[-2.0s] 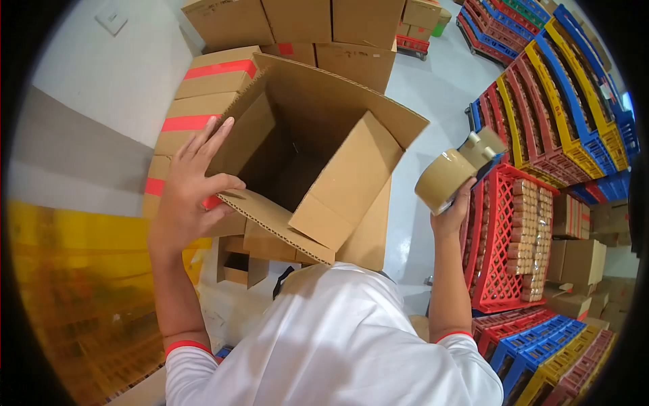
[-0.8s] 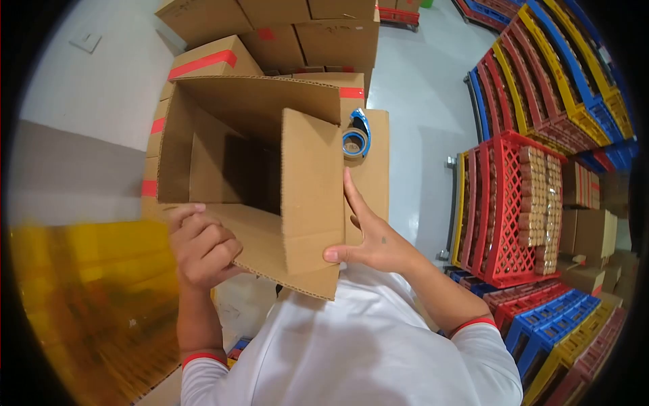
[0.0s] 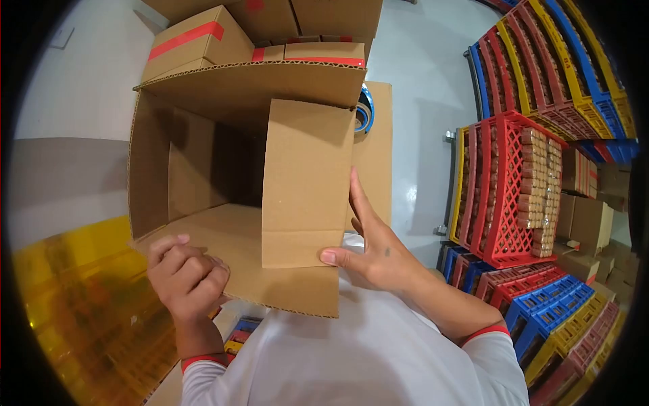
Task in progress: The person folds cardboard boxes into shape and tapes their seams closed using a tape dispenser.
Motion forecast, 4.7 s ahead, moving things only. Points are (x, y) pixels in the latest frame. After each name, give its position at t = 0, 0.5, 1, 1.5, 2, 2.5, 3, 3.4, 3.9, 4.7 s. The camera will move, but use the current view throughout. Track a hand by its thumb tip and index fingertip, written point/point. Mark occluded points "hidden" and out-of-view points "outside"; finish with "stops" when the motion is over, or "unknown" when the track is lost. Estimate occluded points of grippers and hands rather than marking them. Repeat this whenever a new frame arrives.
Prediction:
brown cardboard box: (243, 183) (242, 182) (253, 173) (244, 146) (252, 174) (283, 172) (285, 167) (281, 165) (269, 177) (215, 190)
blue tape dispenser: (363, 112) (363, 112) (363, 112) (363, 112) (363, 112) (363, 112) (355, 94) (391, 82) (383, 37) (332, 197)
left hand: (231, 270)/(219, 272) (236, 271)/(219, 270) (216, 278)/(183, 214) (241, 191)/(163, 77) (203, 161)/(117, 115) (200, 150)/(177, 134) (206, 150)/(183, 147) (208, 149)/(180, 130) (340, 235)/(320, 174) (222, 183)/(262, 214)
right hand: (319, 257)/(354, 174) (321, 236)/(352, 161) (287, 241)/(257, 189) (243, 39)/outside (263, 124)/(277, 61) (397, 73)/(391, 60) (357, 108)/(363, 97) (399, 112)/(439, 12) (385, 38)/outside (359, 229)/(327, 192)

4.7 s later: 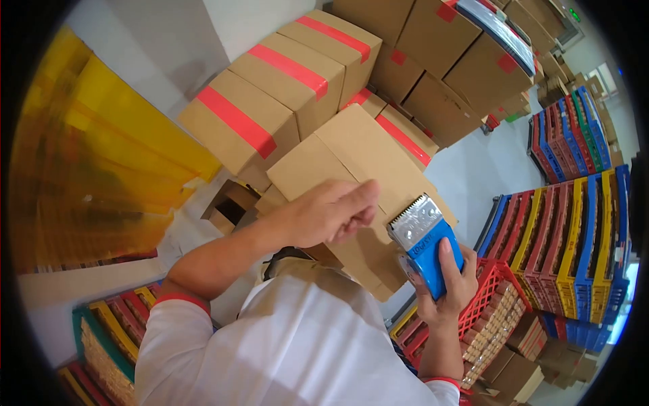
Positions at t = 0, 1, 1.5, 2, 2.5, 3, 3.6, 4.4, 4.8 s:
brown cardboard box: (350, 183) (338, 197) (337, 195) (374, 208) (394, 215) (409, 222) (389, 220) (370, 218) (399, 232)
blue tape dispenser: (426, 244) (338, 151) (339, 152) (449, 282) (457, 299) (445, 274) (471, 249) (476, 262) (485, 286)
left hand: (372, 186)/(363, 223) (317, 127)/(306, 152) (296, 159)/(324, 104) (313, 189)/(346, 128) (407, 284)/(446, 248) (427, 271)/(456, 247) (437, 214)/(412, 172) (402, 175)/(347, 165) (512, 227)/(492, 221)
right hand: (411, 273)/(433, 239) (344, 174)/(342, 131) (338, 170)/(347, 136) (456, 308)/(457, 271) (460, 322)/(470, 287) (449, 295)/(455, 272) (482, 255)/(493, 245) (466, 284)/(511, 261) (465, 295)/(513, 289)

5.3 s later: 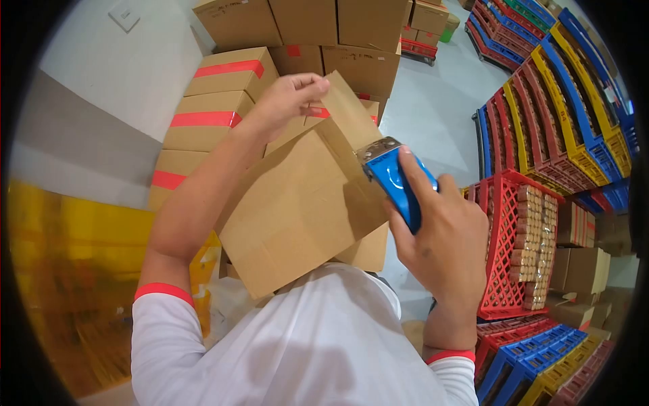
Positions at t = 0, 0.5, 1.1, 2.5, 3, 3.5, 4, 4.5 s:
brown cardboard box: (302, 208) (296, 205) (296, 204) (328, 189) (330, 195) (300, 205) (307, 191) (327, 195)
blue tape dispenser: (396, 181) (375, 168) (377, 168) (439, 224) (386, 157) (363, 184) (367, 122) (341, 101)
left hand: (326, 82)/(328, 92) (320, 110)/(319, 106) (321, 86)/(337, 107) (385, 210)/(417, 164) (378, 215)/(393, 158) (297, 132)/(290, 140) (323, 129)/(325, 123) (326, 116)/(311, 134)
right hand: (398, 209)/(407, 155) (377, 189)/(383, 144) (376, 192)/(381, 145) (446, 223)/(460, 207) (396, 145)/(396, 133) (384, 220)/(368, 159) (374, 110)/(371, 87) (350, 88)/(347, 85)

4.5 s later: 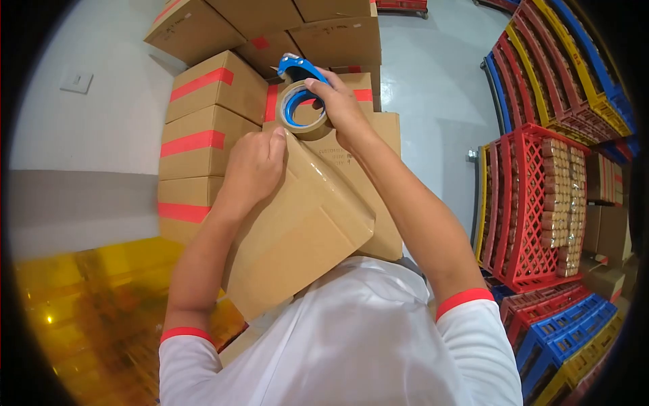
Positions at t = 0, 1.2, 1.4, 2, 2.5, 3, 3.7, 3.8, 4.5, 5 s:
brown cardboard box: (296, 223) (266, 226) (268, 232) (261, 242) (248, 250) (258, 256) (284, 222) (276, 230) (280, 232) (287, 235)
blue tape dispenser: (303, 96) (406, 149) (469, 194) (306, 120) (218, 109) (338, 203) (297, 168) (295, 168) (441, 296) (415, 235)
left hand: (281, 127)/(275, 148) (221, 245)/(197, 208) (279, 220)/(247, 144) (282, 230)/(246, 156) (273, 216)/(236, 151) (257, 94)/(275, 94) (269, 114)/(270, 105) (252, 103)/(271, 104) (275, 85)/(303, 112) (372, 212)/(374, 151)
right hand: (306, 81)/(308, 74) (435, 140)/(412, 128) (459, 225)/(530, 169) (326, 138)/(328, 55) (233, 121)/(231, 31) (363, 230)/(346, 169) (312, 184)/(311, 138) (312, 185)/(310, 138) (443, 323)/(451, 276) (418, 252)/(409, 222)

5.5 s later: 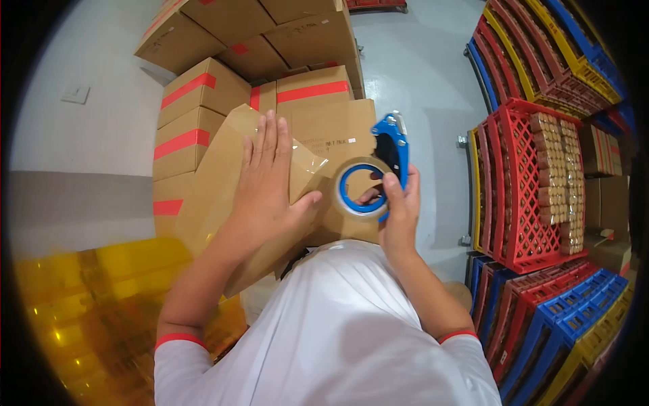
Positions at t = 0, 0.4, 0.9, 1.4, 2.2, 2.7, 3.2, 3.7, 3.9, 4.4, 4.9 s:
brown cardboard box: (248, 198) (242, 195) (249, 201) (238, 199) (259, 199) (239, 200) (252, 219) (197, 193) (287, 259) (241, 257) (271, 238)
blue tape dispenser: (375, 171) (305, 116) (254, 187) (262, 107) (337, 163) (351, 135) (341, 140) stops
left hand: (310, 191)/(292, 118) (309, 188)/(290, 119) (217, 140)/(224, 145) (229, 138)/(237, 127) (247, 114)/(246, 133) (323, 246)/(322, 225) (154, 241)/(174, 216) (140, 298)/(158, 253) (211, 283)/(223, 263) (210, 281)/(204, 252) (274, 287)/(247, 243)
right hand: (388, 173)/(393, 159) (304, 103)/(313, 97) (296, 217)/(231, 171) (258, 102)/(260, 68) (341, 146)/(331, 130) (357, 129)/(364, 127) (305, 134)/(306, 142) (383, 148)/(341, 139) (381, 212)/(366, 207) (311, 198)/(312, 195) (288, 247)/(292, 233)

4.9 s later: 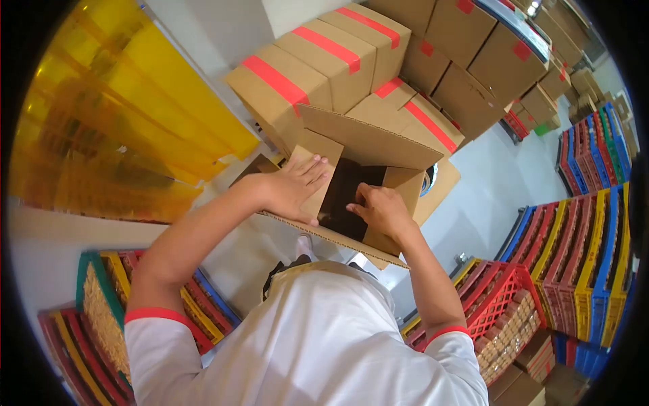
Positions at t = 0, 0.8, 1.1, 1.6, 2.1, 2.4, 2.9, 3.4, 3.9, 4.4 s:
brown cardboard box: (350, 188) (194, 213) (183, 180) (248, 187) (249, 186) (244, 186) (243, 183) (240, 176) stops
left hand: (313, 224)/(325, 171) (232, 289)/(238, 287) (224, 271)/(231, 272) (221, 196)/(227, 206) (218, 192)/(228, 190) (218, 196)/(221, 195) (215, 189)/(221, 191) (193, 193)/(189, 194) (325, 232)/(347, 202) (330, 221)/(355, 204)
right hand: (351, 207)/(364, 201) (234, 250)/(220, 244) (221, 192)/(204, 194) (265, 201)/(255, 201) (227, 175)/(227, 168) (262, 170)/(273, 173) (261, 165)/(273, 173) (243, 169)/(245, 161) (430, 182)/(450, 179) (416, 188)/(430, 193)

